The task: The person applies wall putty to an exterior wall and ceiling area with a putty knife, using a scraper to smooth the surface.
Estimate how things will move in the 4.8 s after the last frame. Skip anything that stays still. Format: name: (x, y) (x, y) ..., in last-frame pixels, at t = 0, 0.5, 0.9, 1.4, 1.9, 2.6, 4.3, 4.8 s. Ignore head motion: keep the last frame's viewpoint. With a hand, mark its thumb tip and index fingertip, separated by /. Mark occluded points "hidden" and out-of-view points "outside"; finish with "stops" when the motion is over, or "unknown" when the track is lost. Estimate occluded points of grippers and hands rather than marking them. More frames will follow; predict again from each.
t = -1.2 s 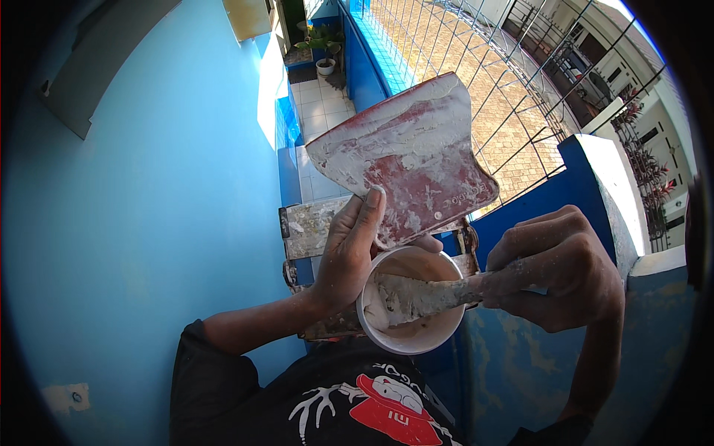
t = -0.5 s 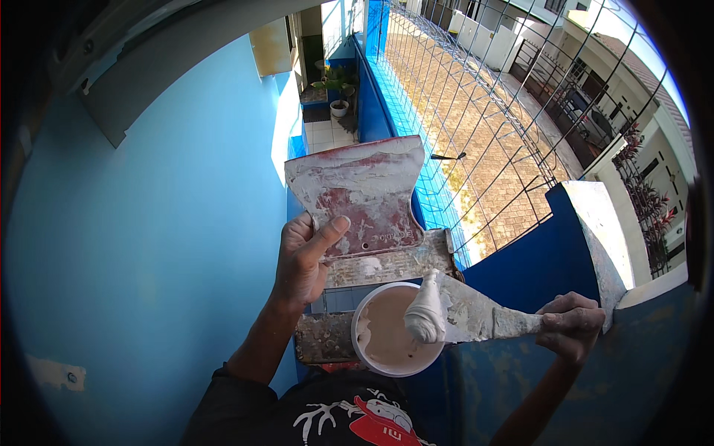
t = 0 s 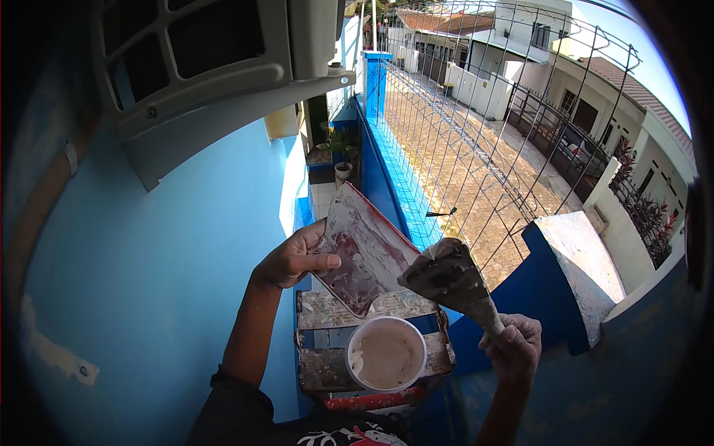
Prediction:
wide red plastic scraper: (363, 248) (368, 273) (358, 263) (378, 258) (378, 257) (384, 273) (638, 367) hidden
putty-covered metal putty knife: (461, 288) (439, 284) (458, 272) (435, 257) (462, 269) (445, 278) hidden (598, 305)
left hand: (332, 256)/(348, 220) (336, 254)/(387, 234) (333, 250)/(384, 223) (348, 242)/(395, 222) (349, 248)/(399, 222) (362, 260)/(403, 240) (634, 352)/(632, 355) unknown
right hand: (511, 330)/(491, 318) (505, 292)/(491, 304) (520, 289)/(503, 298) (472, 316)/(480, 299) (494, 319)/(500, 304) (488, 320)/(463, 321) (583, 413)/(615, 389) unknown

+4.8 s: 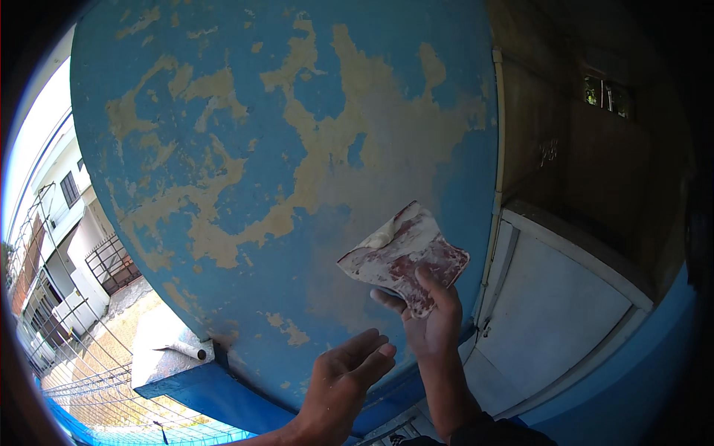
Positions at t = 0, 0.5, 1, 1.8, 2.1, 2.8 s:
wide red plastic scraper: (406, 256) (500, 123) (487, 111) (497, 123) (477, 127) (494, 124)
left hand: (372, 344)/(371, 337) (41, 290)/(45, 265) (102, 266)/(109, 250) (95, 233)/(112, 234) (105, 233)/(110, 229) (107, 229)/(116, 226)
right hand: (425, 268)/(412, 247) (498, 133)/(500, 130) (484, 123)/(484, 119) (496, 138)/(495, 132) (479, 141)/(477, 132) (491, 134)/(488, 126)

